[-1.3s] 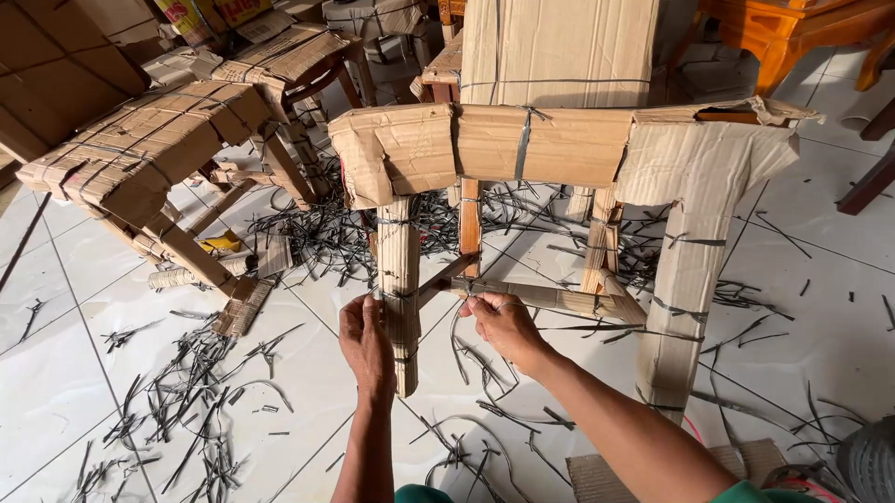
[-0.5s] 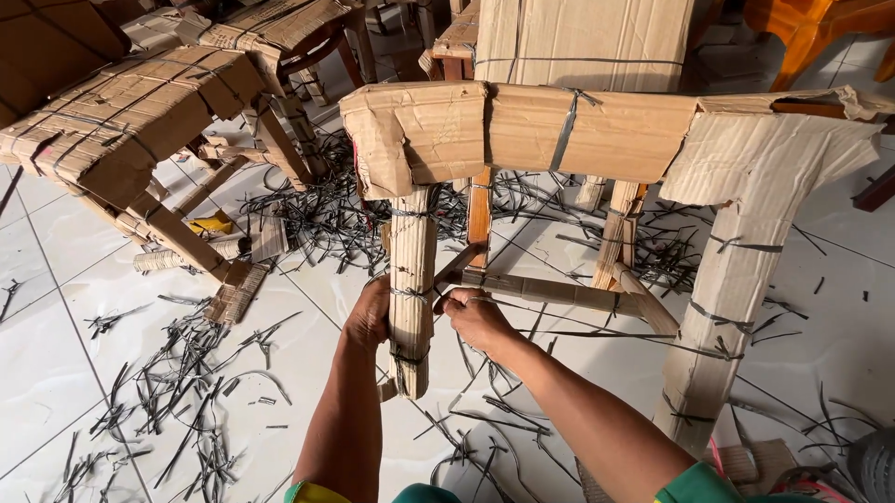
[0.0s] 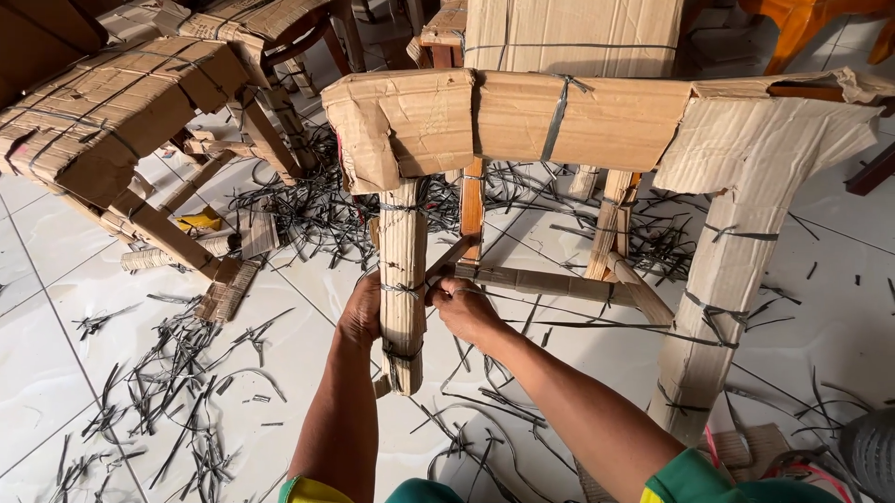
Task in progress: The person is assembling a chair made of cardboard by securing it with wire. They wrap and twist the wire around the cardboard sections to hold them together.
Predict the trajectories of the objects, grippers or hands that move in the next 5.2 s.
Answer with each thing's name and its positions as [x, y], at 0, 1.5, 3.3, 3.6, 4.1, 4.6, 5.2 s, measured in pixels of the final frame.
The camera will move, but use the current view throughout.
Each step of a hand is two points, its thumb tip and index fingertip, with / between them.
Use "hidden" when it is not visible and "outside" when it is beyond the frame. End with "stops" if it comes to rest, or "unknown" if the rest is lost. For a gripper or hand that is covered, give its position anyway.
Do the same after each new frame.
cardboard-wrapped wooden chair: [559, 156] [574, 157] [554, 237] [598, 212] stops
black plastic tying string: [573, 324] [587, 300] [806, 422] outside [840, 252] [649, 227] [579, 224]
left hand: [407, 270]/[421, 272] [371, 248]/[391, 268] [356, 409]/[339, 401] [259, 311]/[293, 308] [364, 171]/[395, 200] [537, 182]/[536, 216] [460, 243]/[421, 221]
right hand: [436, 298]/[428, 301] [812, 235]/[778, 294] [819, 368]/[815, 363] outside [821, 208]/[813, 242] [558, 231]/[541, 237] [513, 222]/[501, 249]

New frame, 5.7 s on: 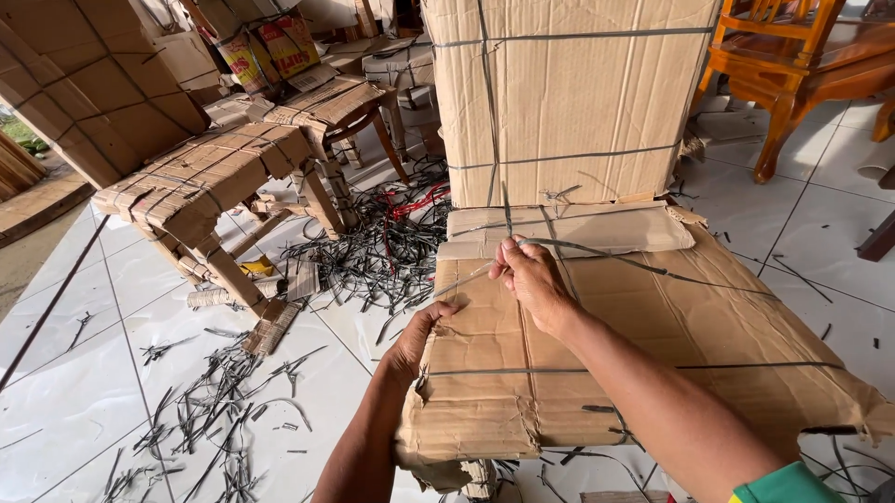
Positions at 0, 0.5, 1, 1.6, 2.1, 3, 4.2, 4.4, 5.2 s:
black plastic tying string: [545, 243] [589, 237] [559, 289] [667, 292] [675, 298] [631, 301] [637, 285] [641, 289] [617, 288]
left hand: [453, 298]/[468, 302] [508, 285]/[504, 290] [654, 261]/[652, 279] [780, 277]/[773, 286] [826, 273]/[801, 310] [767, 249]/[774, 290] [757, 286]/[743, 285] [764, 284]/[744, 288] [724, 260]/[707, 283]
right hand: [508, 242]/[501, 259] [553, 226]/[540, 248] [770, 229]/[773, 270] [845, 235]/[822, 256] [863, 221]/[842, 235] [803, 257]/[788, 268] [775, 291]/[752, 271] [772, 293]/[750, 287] [766, 265]/[771, 282]

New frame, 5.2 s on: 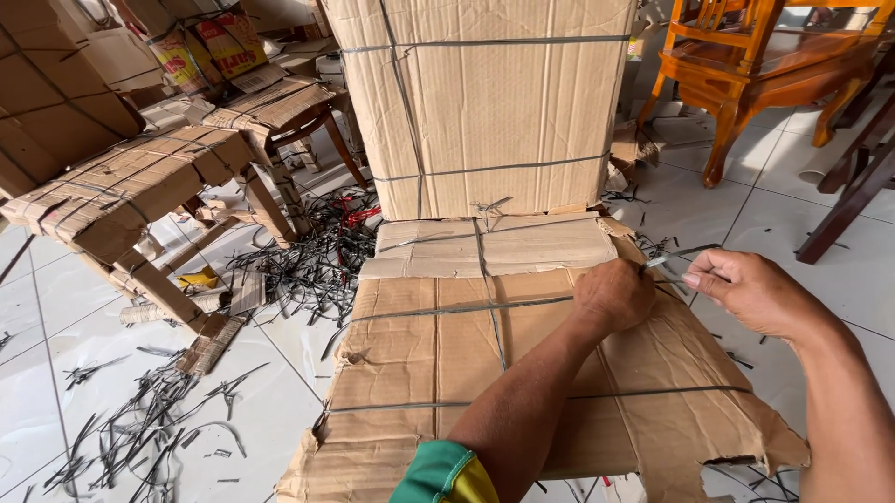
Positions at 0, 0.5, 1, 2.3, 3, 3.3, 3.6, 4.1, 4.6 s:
black plastic tying string: [545, 300] [542, 300] [534, 301] [572, 279] [575, 286] stops
left hand: [647, 271]/[634, 294] [645, 271]/[642, 288] [639, 248]/[642, 264] [491, 313]/[476, 309] [496, 305]/[484, 314] [480, 312]/[484, 313] [487, 305]/[493, 308] [492, 311]/[491, 300] [485, 310]/[489, 310]
right hand: [687, 276]/[693, 293] [690, 277]/[675, 279] [688, 263]/[680, 266] [685, 240]/[713, 274] [681, 241]/[709, 277] [673, 246]/[692, 282] [667, 252]/[663, 279] stops

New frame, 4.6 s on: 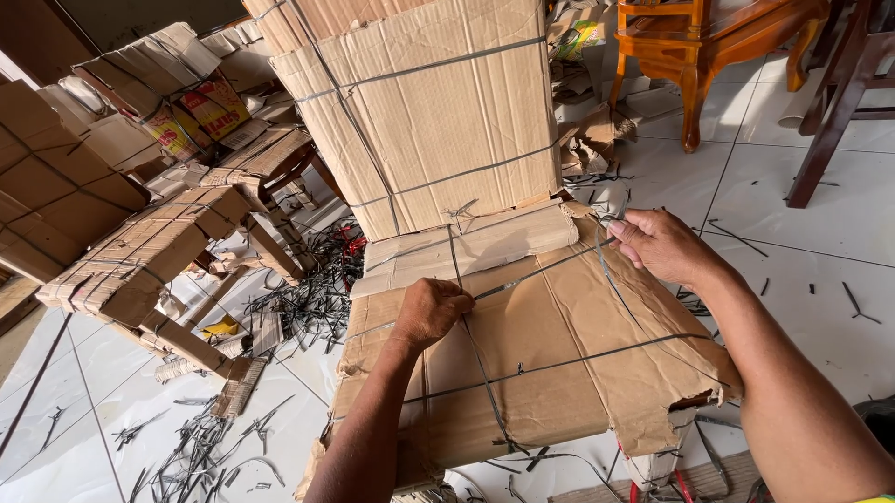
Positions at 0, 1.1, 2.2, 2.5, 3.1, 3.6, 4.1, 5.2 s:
black plastic tying string: [538, 271] [509, 274] [573, 262] [544, 269] [532, 268] [543, 259] [555, 236] [615, 273]
left hand: [467, 305]/[472, 304] [455, 280]/[447, 269] [554, 266]/[539, 248] [485, 289]/[471, 308] [467, 293]/[470, 297] [470, 295]/[468, 298] [519, 266]/[525, 251] [617, 250]/[626, 268]
right hand: [617, 221]/[617, 246] [619, 219]/[610, 242] [602, 232]/[600, 251] [607, 227]/[616, 250] [603, 224]/[600, 240] [610, 219]/[600, 233] [615, 212]/[609, 226] [643, 217]/[622, 203]

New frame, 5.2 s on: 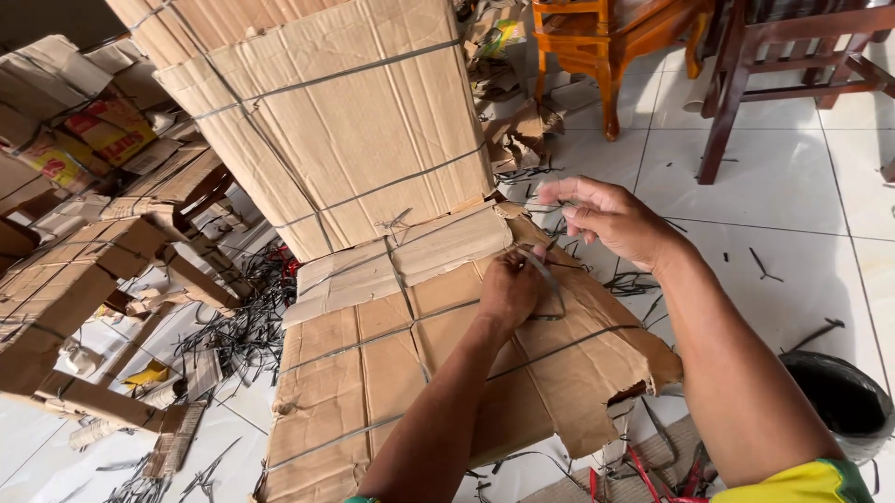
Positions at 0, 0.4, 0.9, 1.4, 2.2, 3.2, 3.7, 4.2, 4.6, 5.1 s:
black plastic tying string: [543, 271] [538, 279] [552, 278] [565, 266] [553, 273] [546, 277] [543, 278] [557, 279] [543, 281] [539, 278]
left hand: [543, 248]/[555, 264] [543, 242]/[554, 262] [542, 245]/[541, 262] [543, 248]/[538, 255] [540, 249]/[536, 261] [537, 243]/[539, 262] [537, 243]/[534, 257] [530, 253]/[527, 259] [524, 248]/[523, 263] [561, 229]/[570, 258]
right hand: [560, 215]/[540, 202] [555, 247]/[548, 255] [572, 265]/[565, 254] [569, 252]/[556, 247] [561, 251]/[569, 251] [573, 255]/[580, 262] [572, 248]/[578, 254] [563, 223]/[563, 240] [608, 241]/[613, 258] [617, 241]/[619, 267]

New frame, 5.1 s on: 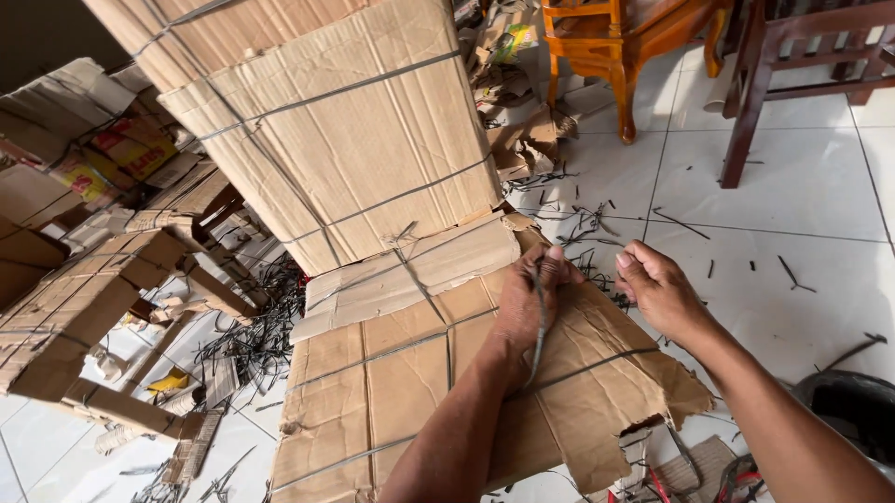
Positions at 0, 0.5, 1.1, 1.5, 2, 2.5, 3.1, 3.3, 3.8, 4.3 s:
black plastic tying string: [541, 293] [568, 293] [551, 286] [567, 284] [578, 282] [503, 296] [477, 319] [448, 298] [421, 321] [371, 315]
left hand: [562, 243]/[572, 273] [584, 285]/[587, 280] [573, 264]/[580, 259] [537, 262]/[548, 242] [523, 285]/[551, 275] [433, 295]/[451, 279] [387, 255]/[394, 249] [358, 262]/[365, 265] [299, 289]/[307, 292] [173, 313]/[188, 309]
right hand: [623, 254]/[625, 281] [581, 259]/[589, 287] [566, 213]/[569, 240] [604, 197]/[611, 225] [605, 228]/[610, 238] [603, 226]/[609, 241] [568, 229]/[569, 247] [571, 221]/[576, 240] [538, 254]/[541, 269] [527, 273]/[541, 292]

